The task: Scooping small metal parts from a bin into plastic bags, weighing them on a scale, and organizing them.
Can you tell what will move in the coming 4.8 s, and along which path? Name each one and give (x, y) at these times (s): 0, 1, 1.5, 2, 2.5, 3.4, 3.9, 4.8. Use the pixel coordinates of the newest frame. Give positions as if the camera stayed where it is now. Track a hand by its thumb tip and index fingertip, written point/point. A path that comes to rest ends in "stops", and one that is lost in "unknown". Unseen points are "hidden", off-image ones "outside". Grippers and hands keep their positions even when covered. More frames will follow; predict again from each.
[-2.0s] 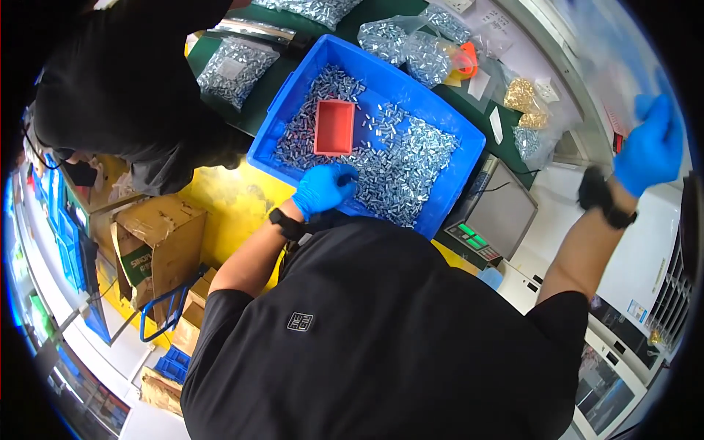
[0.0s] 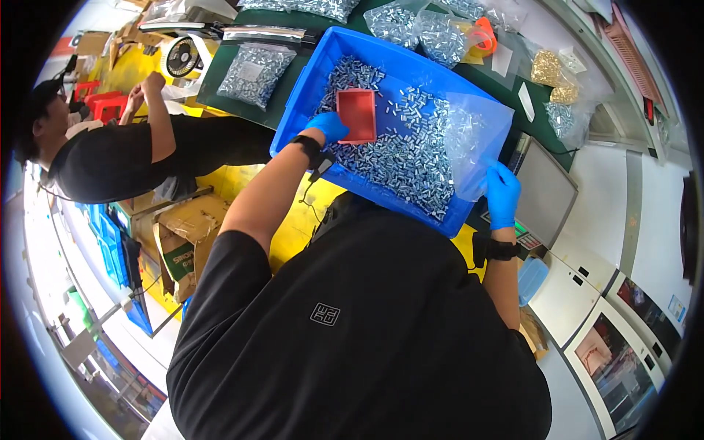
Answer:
small red plastic scoop box: (356, 115) (372, 94) (373, 88) (394, 96) (356, 119) (377, 135) (413, 151) (386, 131)
clear plastic bag: (476, 143) (465, 156) (454, 153) (455, 151) (457, 149) (459, 149) (458, 147) (434, 122)
left hand: (345, 130)/(340, 127) (352, 101)/(372, 86) (350, 92)/(370, 79) (371, 92)/(395, 89) (338, 129)/(347, 111) (367, 154)/(360, 128) (407, 174)/(396, 151) (364, 135)/(391, 132)
right hand: (490, 169)/(488, 159) (477, 191)/(477, 183) (461, 190)/(462, 190) (460, 189)/(462, 191) (462, 186)/(464, 186) (460, 186)/(464, 181) (464, 185)/(467, 167) (441, 142)/(440, 136)

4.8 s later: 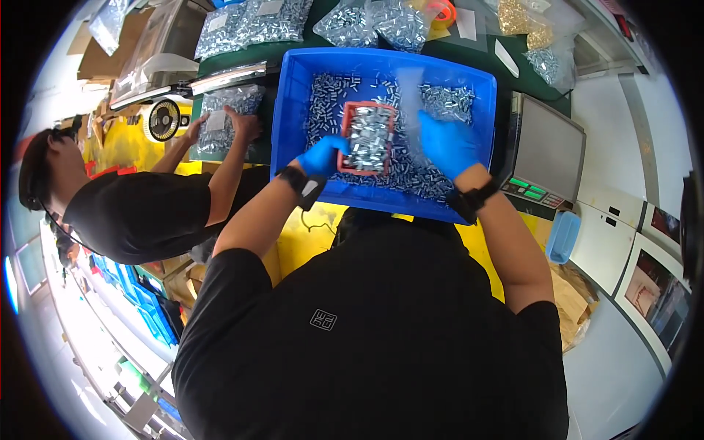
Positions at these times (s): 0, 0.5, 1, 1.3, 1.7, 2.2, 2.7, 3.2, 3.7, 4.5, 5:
small red plastic scoop box: (367, 139) (352, 147) (357, 147) (358, 135) (378, 130) (344, 139) (335, 129) (403, 92) (425, 101) (423, 159) (401, 161)
clear plastic bag: (414, 110) (391, 104) (380, 107) (385, 121) (407, 125) (399, 118) (393, 101) (469, 105) (478, 100) (475, 103) (452, 112)
left hand: (349, 150)/(375, 136) (336, 164)/(356, 144) (352, 144)/(360, 140) (369, 103)/(366, 113) (409, 109)/(387, 100) (345, 135)/(336, 119) (338, 134)/(312, 122) (412, 113)/(392, 87) (421, 119)/(419, 90) (413, 174)/(420, 155) (392, 150)/(395, 154)
right hand: (427, 128)/(424, 121) (378, 128)/(374, 125) (368, 135)/(358, 131) (400, 120)/(391, 108) (426, 117)/(420, 109) (410, 145)/(408, 137) (400, 118)/(405, 123) (477, 115)/(489, 123) (497, 116)/(509, 129) (488, 111)/(499, 123) (463, 141)/(471, 146)

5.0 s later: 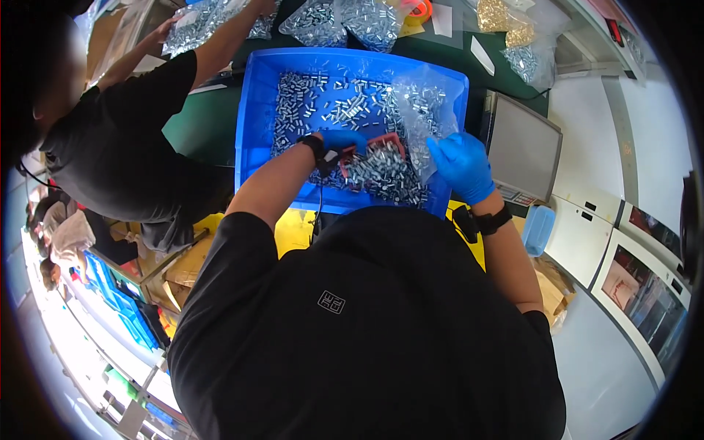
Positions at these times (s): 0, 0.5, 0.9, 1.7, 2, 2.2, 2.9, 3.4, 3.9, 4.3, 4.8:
small red plastic scoop box: (372, 161) (329, 125) (377, 139) (346, 109) (299, 123) (289, 129) (374, 145) (379, 162) (373, 155) (358, 127) (425, 118)
clear plastic bag: (425, 115) (415, 132) (420, 131) (412, 131) (417, 124) (416, 119) (418, 125) (423, 113) (425, 117) (422, 128) (441, 133)
left hand: (363, 150)/(366, 153) (307, 117)/(322, 116) (381, 123)/(380, 128) (341, 120)/(320, 85) (299, 144)/(280, 117) (289, 150)/(275, 129) (378, 169)/(361, 140) (388, 177)/(380, 146) (361, 155)/(384, 144) (343, 109)/(349, 114) (420, 145)/(409, 126)
right hand: (434, 145)/(442, 150) (412, 169)/(421, 173) (401, 173)/(405, 173) (415, 158)/(424, 164) (429, 142)/(437, 149) (431, 140)/(440, 148) (436, 149)/(443, 153) (437, 139)/(443, 144) (445, 140)/(450, 145) (422, 168)/(429, 171) (420, 167)/(422, 168)

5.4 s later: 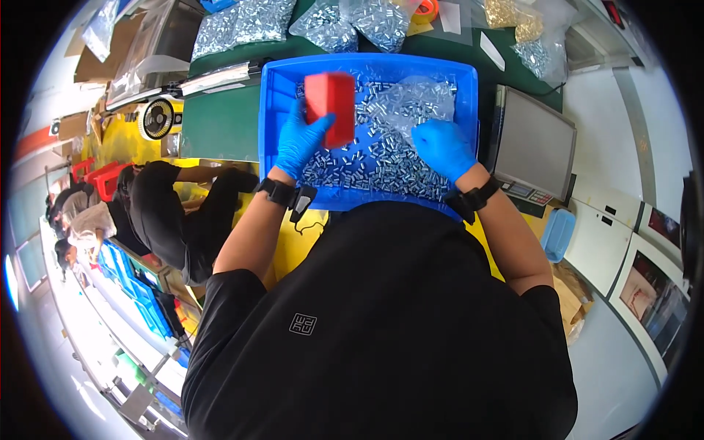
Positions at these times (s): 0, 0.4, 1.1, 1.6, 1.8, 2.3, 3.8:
small red plastic scoop box: (330, 109) (398, 97) (418, 104) (429, 159) (418, 164) (388, 173) (376, 118)
clear plastic bag: (416, 108) (444, 102) (468, 108) (448, 99) (432, 101) (429, 119) (420, 121)
left hand: (334, 117)/(315, 98) (396, 117)/(384, 91) (415, 120)/(418, 99) (418, 169)/(432, 147) (404, 178)/(417, 152) (381, 159)/(386, 154) (380, 125)/(362, 103)
right hand: (416, 136)/(424, 140) (468, 105)/(480, 120) (511, 120)/(525, 142) (474, 96)/(497, 115) (456, 105)/(471, 118) (448, 153)/(455, 156) (417, 154)/(422, 156)

